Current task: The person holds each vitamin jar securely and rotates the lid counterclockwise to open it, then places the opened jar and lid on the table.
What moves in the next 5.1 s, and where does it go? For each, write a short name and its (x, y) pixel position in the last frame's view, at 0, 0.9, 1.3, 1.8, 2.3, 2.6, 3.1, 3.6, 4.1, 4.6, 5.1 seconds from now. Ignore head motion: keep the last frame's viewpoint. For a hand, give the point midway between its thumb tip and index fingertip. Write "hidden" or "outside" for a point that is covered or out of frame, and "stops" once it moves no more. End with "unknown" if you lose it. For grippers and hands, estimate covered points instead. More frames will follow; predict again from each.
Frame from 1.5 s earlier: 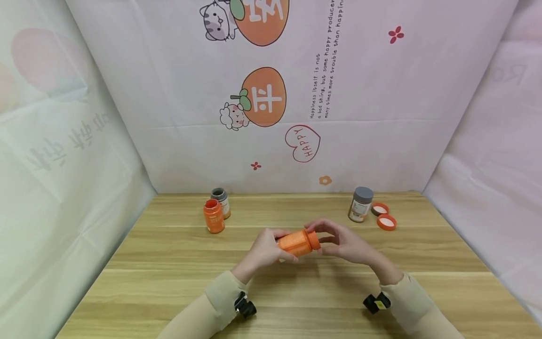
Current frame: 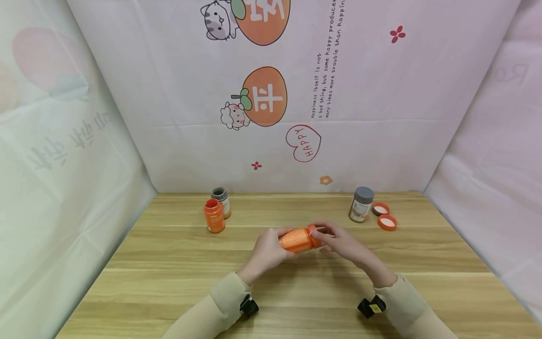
right hand: (316, 229) (319, 238) (319, 238) (318, 230) (318, 234) (319, 234) (318, 237) (319, 240) (318, 235) stops

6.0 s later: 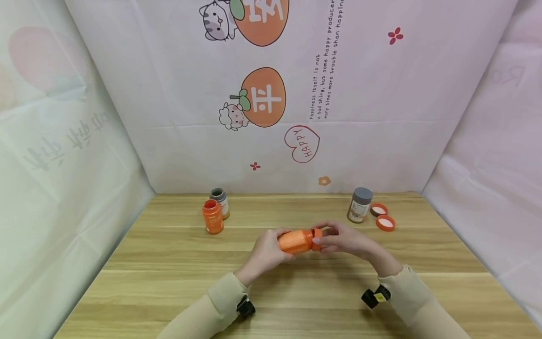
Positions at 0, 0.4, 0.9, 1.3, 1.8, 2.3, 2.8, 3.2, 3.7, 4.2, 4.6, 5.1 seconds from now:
orange vitamin jar: (294, 242) (293, 239) (292, 237) (287, 234) (280, 231) (272, 229) (262, 227) (254, 226) (242, 227) (234, 229) (227, 229) (221, 231)
orange jar lid: (317, 239) (318, 238) (318, 237) (320, 237) (330, 235) (335, 235) (342, 236) (347, 238) (353, 240) (360, 241) (366, 241) (369, 241)
left hand: (301, 246) (300, 245) (298, 243) (294, 239) (286, 237) (279, 235) (269, 233) (261, 231) (250, 231) (243, 231) (235, 231) (229, 232)
right hand: (320, 235) (321, 234) (322, 234) (323, 234) (332, 234) (338, 234) (344, 234) (348, 235) (353, 239) (362, 241) (367, 241) (372, 241)

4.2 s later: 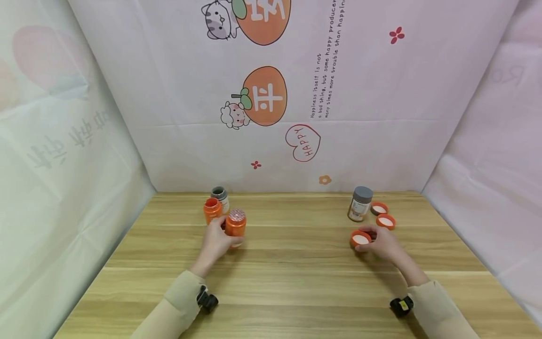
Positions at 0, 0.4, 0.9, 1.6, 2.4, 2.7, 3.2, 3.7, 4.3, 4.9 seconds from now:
orange vitamin jar: (235, 227) (228, 228) (222, 229) (214, 230) (210, 230) stops
orange jar lid: (361, 240) (366, 240) (370, 240) (377, 240) (384, 238) (387, 237) (390, 236) (392, 235) stops
left hand: (244, 230) (237, 230) (230, 230) (221, 232) (216, 231) stops
right hand: (362, 240) (367, 240) (372, 240) (380, 240) (389, 238) (392, 239) (396, 237) (398, 236) stops

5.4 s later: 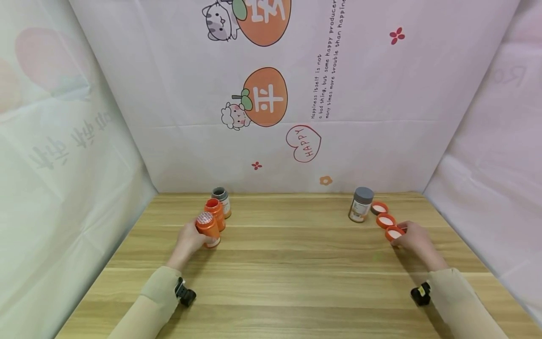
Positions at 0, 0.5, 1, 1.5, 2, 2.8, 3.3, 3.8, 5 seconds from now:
left hand: (213, 230) (214, 230) (211, 233) (209, 240) (216, 249) (239, 249) (254, 245) (272, 236) (307, 223)
right hand: (402, 235) (403, 236) (406, 238) (410, 240) (409, 244) (399, 245) (387, 243) (377, 241) (368, 236)

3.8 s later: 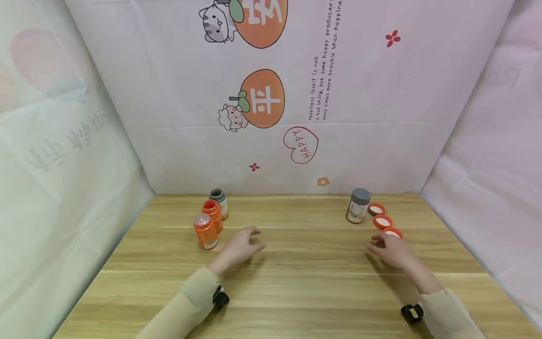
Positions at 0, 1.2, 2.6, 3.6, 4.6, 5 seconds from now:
left hand: (269, 237) (305, 224) (332, 212) (351, 209) (361, 208) (365, 210)
right hand: (374, 242) (365, 237) stops

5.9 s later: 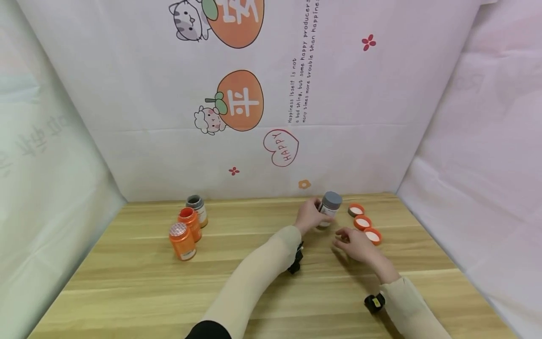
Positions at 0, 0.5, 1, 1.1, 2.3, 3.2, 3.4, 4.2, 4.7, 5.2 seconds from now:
gray vitamin jar with gray lid: (328, 209) (314, 206) (303, 206) (301, 205) (285, 216) (280, 231) (282, 235) (283, 245) (284, 248) (286, 249)
left hand: (334, 212) (321, 211) (309, 211) (306, 211) (290, 220) (286, 235) (287, 240) (290, 249) (291, 253) (294, 254)
right hand: (339, 237) (332, 235) (326, 233) (325, 232) (309, 230) (301, 222) (299, 222) (296, 230) (295, 235) (297, 237)

